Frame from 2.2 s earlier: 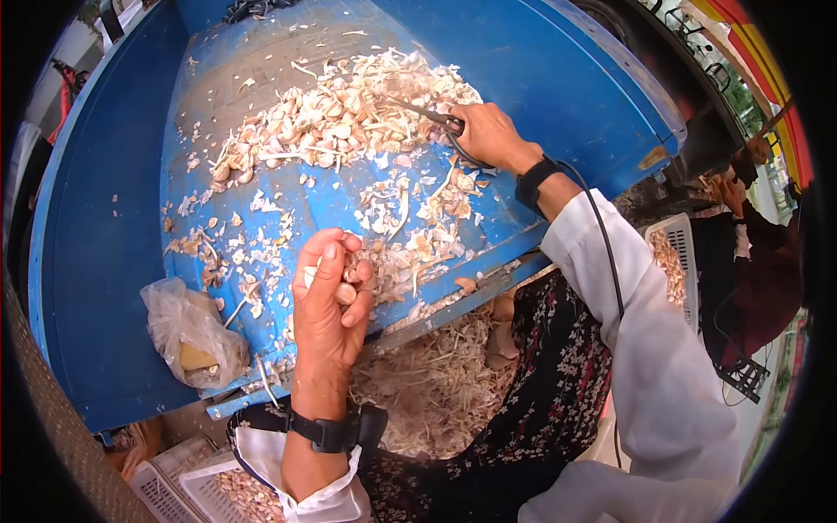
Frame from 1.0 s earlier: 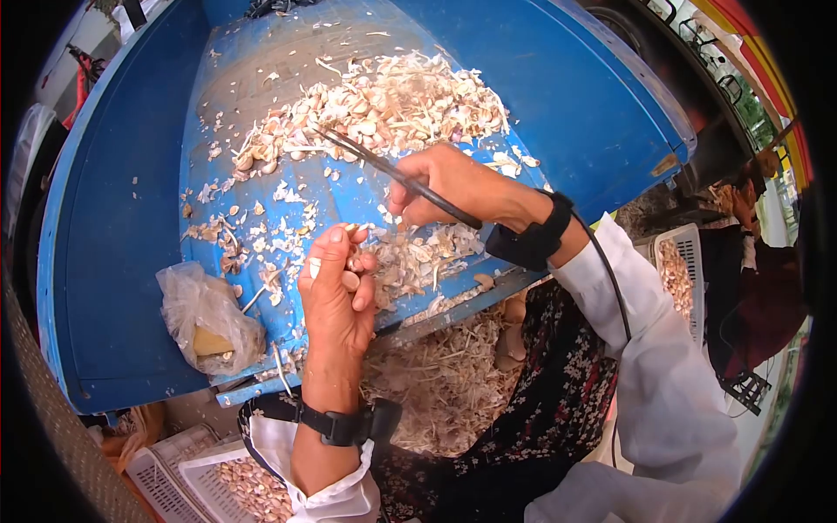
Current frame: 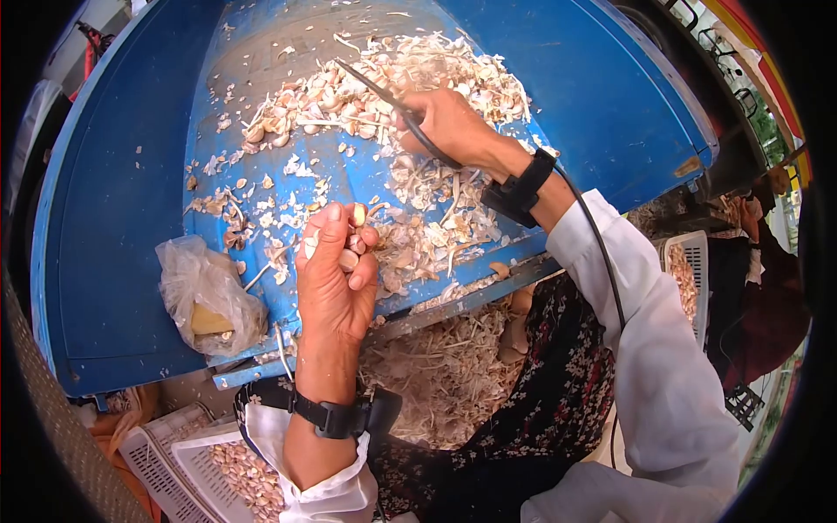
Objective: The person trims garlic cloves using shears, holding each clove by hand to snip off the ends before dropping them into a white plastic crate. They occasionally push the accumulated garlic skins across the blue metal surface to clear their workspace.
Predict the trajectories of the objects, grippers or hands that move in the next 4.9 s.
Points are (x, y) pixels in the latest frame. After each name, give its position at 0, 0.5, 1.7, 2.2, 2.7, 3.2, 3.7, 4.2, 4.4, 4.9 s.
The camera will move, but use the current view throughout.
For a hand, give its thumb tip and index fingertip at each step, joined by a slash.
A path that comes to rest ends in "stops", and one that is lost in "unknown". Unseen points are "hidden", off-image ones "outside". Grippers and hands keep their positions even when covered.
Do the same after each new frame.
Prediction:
black metal shears: (396, 106) (383, 126) (413, 115) (377, 181) (382, 183) (447, 109) (432, 137) (458, 111) (467, 133) (453, 162)
handful of garlic cloves: (348, 248) (355, 246) (364, 253) (360, 250) (377, 252) (345, 261) (159, 428) hidden hidden hidden
left hand: (327, 207)/(341, 207) (356, 210)/(357, 205) (344, 217)/(363, 203) (375, 215)/(377, 207) (377, 218)/(378, 205) (322, 233)/(326, 210) (138, 418)/(137, 398) (250, 502)/(253, 498) (221, 493)/(212, 486) (437, 224)/(439, 213)
right hand: (408, 138)/(411, 127) (393, 150)/(399, 142) (416, 133)/(429, 125) (404, 221)/(402, 207) (398, 213)/(406, 194) (460, 123)/(475, 124) (443, 144)/(450, 142) (451, 147)/(450, 129) (447, 165)/(444, 142) (429, 202)/(429, 176)

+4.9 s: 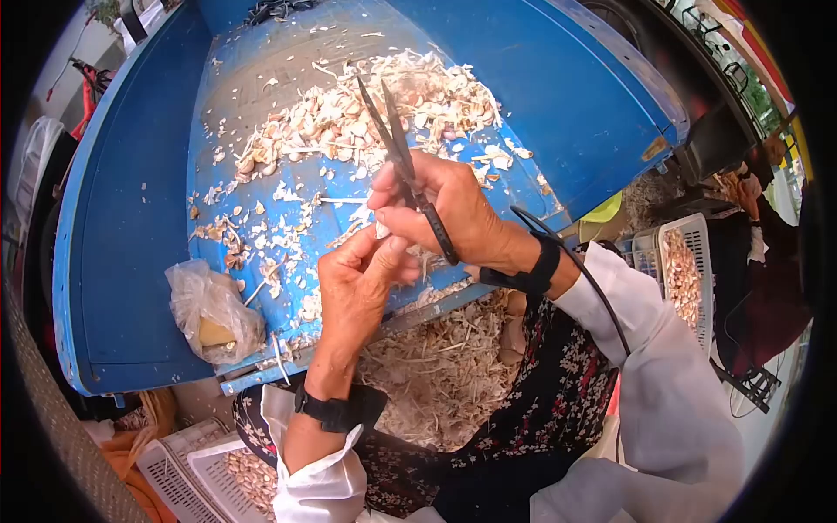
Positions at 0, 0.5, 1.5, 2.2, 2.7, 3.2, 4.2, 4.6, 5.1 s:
black metal shears: (405, 177) (426, 149) (461, 148) (455, 101) (415, 134) (354, 219) (412, 100) (358, 187) (366, 158)
handful of garlic cloves: (383, 230) (360, 260) (345, 265) (354, 282) (356, 264) (350, 265) (348, 272) (352, 237) (304, 271)
left hand: (398, 234)/(404, 223) (359, 264)/(365, 245) (329, 243)/(351, 243) (344, 249)/(362, 242) (357, 242)/(367, 236) (361, 242)/(370, 244) (337, 239)/(360, 238) (364, 223)/(359, 216) (281, 242)/(303, 232)
right hand: (386, 215)/(386, 191) (430, 184)/(435, 176) (464, 168)/(473, 150) (441, 121)/(449, 115) (416, 170)/(421, 149) (367, 242)/(374, 214) (420, 104)/(422, 101) (370, 202)/(379, 190) (376, 192)/(385, 181)

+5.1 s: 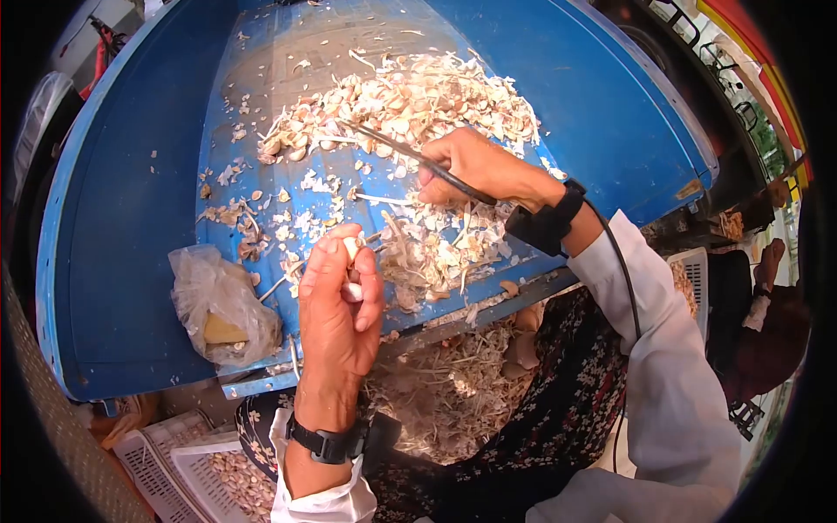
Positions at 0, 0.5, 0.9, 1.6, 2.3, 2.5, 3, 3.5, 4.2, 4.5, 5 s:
black metal shears: (418, 158) (380, 141) (383, 170) (413, 198) (390, 253) (385, 239) (356, 171) (365, 186) (388, 134) (342, 161) (360, 157)
handful of garlic cloves: (351, 272) (315, 276) (353, 261) (373, 260) (323, 266) (319, 266) (335, 271) (306, 266) (295, 266) (316, 272) (330, 273)
left hand: (328, 236)/(353, 229) (275, 236)/(306, 245) (364, 229)/(372, 220) (358, 238)/(375, 230) (292, 247)/(306, 231) (287, 244)/(306, 225) (295, 238)/(323, 240) (305, 236)/(312, 219) (279, 240)/(283, 213) (294, 237)/(299, 223) (315, 240)/(322, 231)
right hand: (426, 195)/(434, 185) (387, 168)/(398, 148) (366, 208)/(393, 203) (399, 237)/(433, 225) (386, 277)/(427, 258) (376, 275)/(410, 270) (367, 185)/(377, 177) (356, 230)/(389, 196) (388, 169)/(400, 154) (368, 158)/(369, 152) (372, 172)/(376, 155)

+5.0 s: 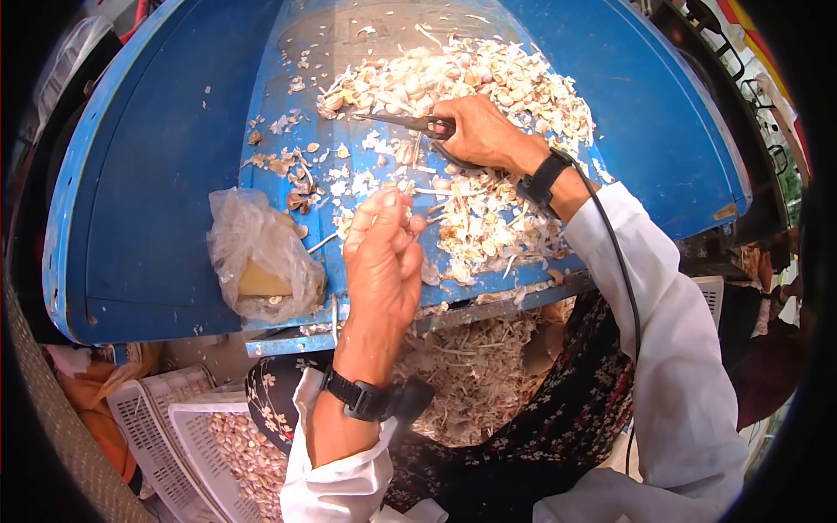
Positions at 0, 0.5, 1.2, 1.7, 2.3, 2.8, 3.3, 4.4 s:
black metal shears: (429, 126) (443, 167) (474, 196) (450, 150) (449, 96) (393, 133) (462, 99) (441, 135)
handful of garlic cloves: (396, 233) (388, 217) (396, 233) (396, 236) (393, 243) (371, 223) (389, 237) (234, 474)
left hand: (388, 197)/(392, 189) (413, 198)/(416, 185) (429, 226)/(426, 220) (426, 229)/(415, 208) (377, 209)/(386, 206) (377, 195)/(381, 188) (358, 208)/(379, 177) (233, 475)/(224, 454)
right hand: (439, 143)/(445, 126) (440, 218)/(462, 183) (469, 229)/(492, 203) (426, 218)/(448, 211) (433, 138)/(442, 130) (395, 173)/(406, 156) (468, 118)/(478, 108) (448, 146)/(448, 128)

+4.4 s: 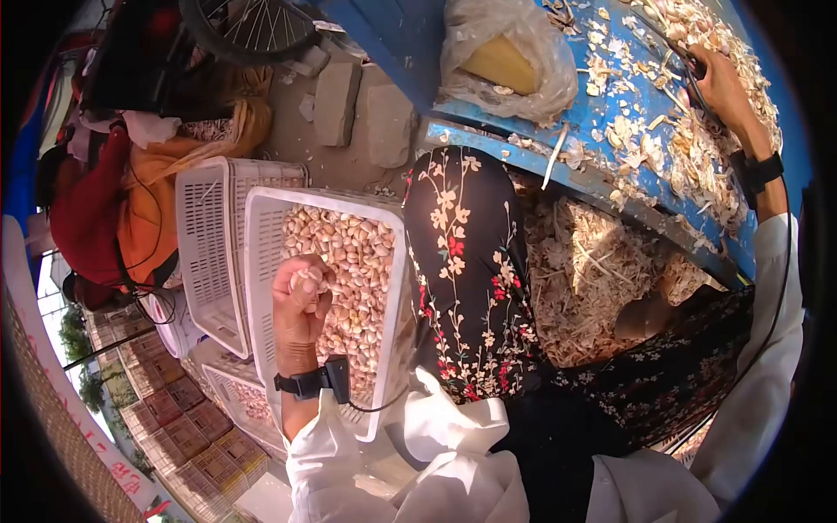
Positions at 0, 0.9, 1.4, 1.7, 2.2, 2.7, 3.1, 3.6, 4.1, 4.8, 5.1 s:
black metal shears: (688, 63) (725, 95) (722, 136) (720, 136) (673, 62) hidden (784, 129) (789, 171) (786, 175) (740, 162) (754, 110)
handful of garlic cloves: hidden hidden (690, 93) (687, 92) hidden hidden hidden hidden hidden (730, 125) (722, 113)
left hand: (306, 283)/(308, 253) (716, 158)/(722, 112) (696, 92)/(693, 80) (697, 94)/(692, 77) (662, 62)/(664, 71) (668, 63)/(664, 65) (706, 72)/(673, 64) (697, 90)/(686, 76) (698, 103)/(706, 101) (736, 127)/(732, 125) (731, 94)/(734, 100)
right hand: (690, 76)/(696, 63) (711, 128)/(726, 118) (720, 174)/(743, 162) (717, 160)/(738, 158) (686, 81)/(690, 83) (742, 65)/(751, 81) (770, 135)/(771, 144) (781, 181)/(785, 188) (779, 184)/(787, 192) (740, 181)/(750, 176) (744, 128)/(751, 129)

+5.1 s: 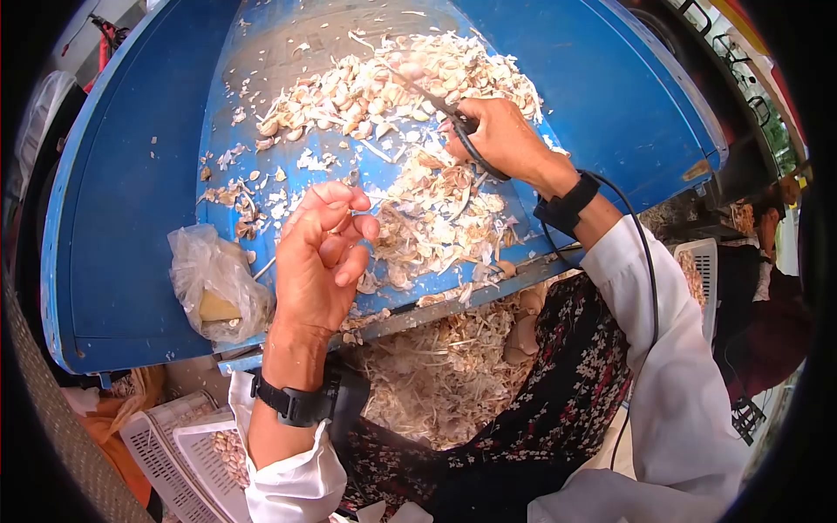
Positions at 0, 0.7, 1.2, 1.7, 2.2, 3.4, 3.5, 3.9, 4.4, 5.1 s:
black metal shears: (451, 112) (402, 136) (435, 179) (453, 192) (457, 105) (392, 151) (373, 176) (432, 150) (444, 152) (419, 197)
handful of garlic cloves: (337, 229) (359, 202) (355, 214) (371, 214) (355, 253) (378, 215) (381, 215) (402, 216) (396, 241) (354, 238)
left hand: (338, 196)/(350, 194) (383, 195)/(380, 176) (380, 199)/(380, 194) (397, 215)/(394, 202) (344, 201)/(359, 214) (405, 190)/(402, 183) (408, 201)/(403, 190) (412, 208)/(419, 194) (385, 194)/(400, 211) (331, 199)/(345, 198)
right hand: (448, 147)/(463, 133) (382, 182)/(395, 177) (447, 221)/(471, 174) (457, 213)/(488, 188) (461, 126)/(476, 121) (416, 167)/(422, 150) (398, 187)/(405, 169) (437, 200)/(439, 182) (466, 160)/(474, 153) (423, 239)/(455, 194)

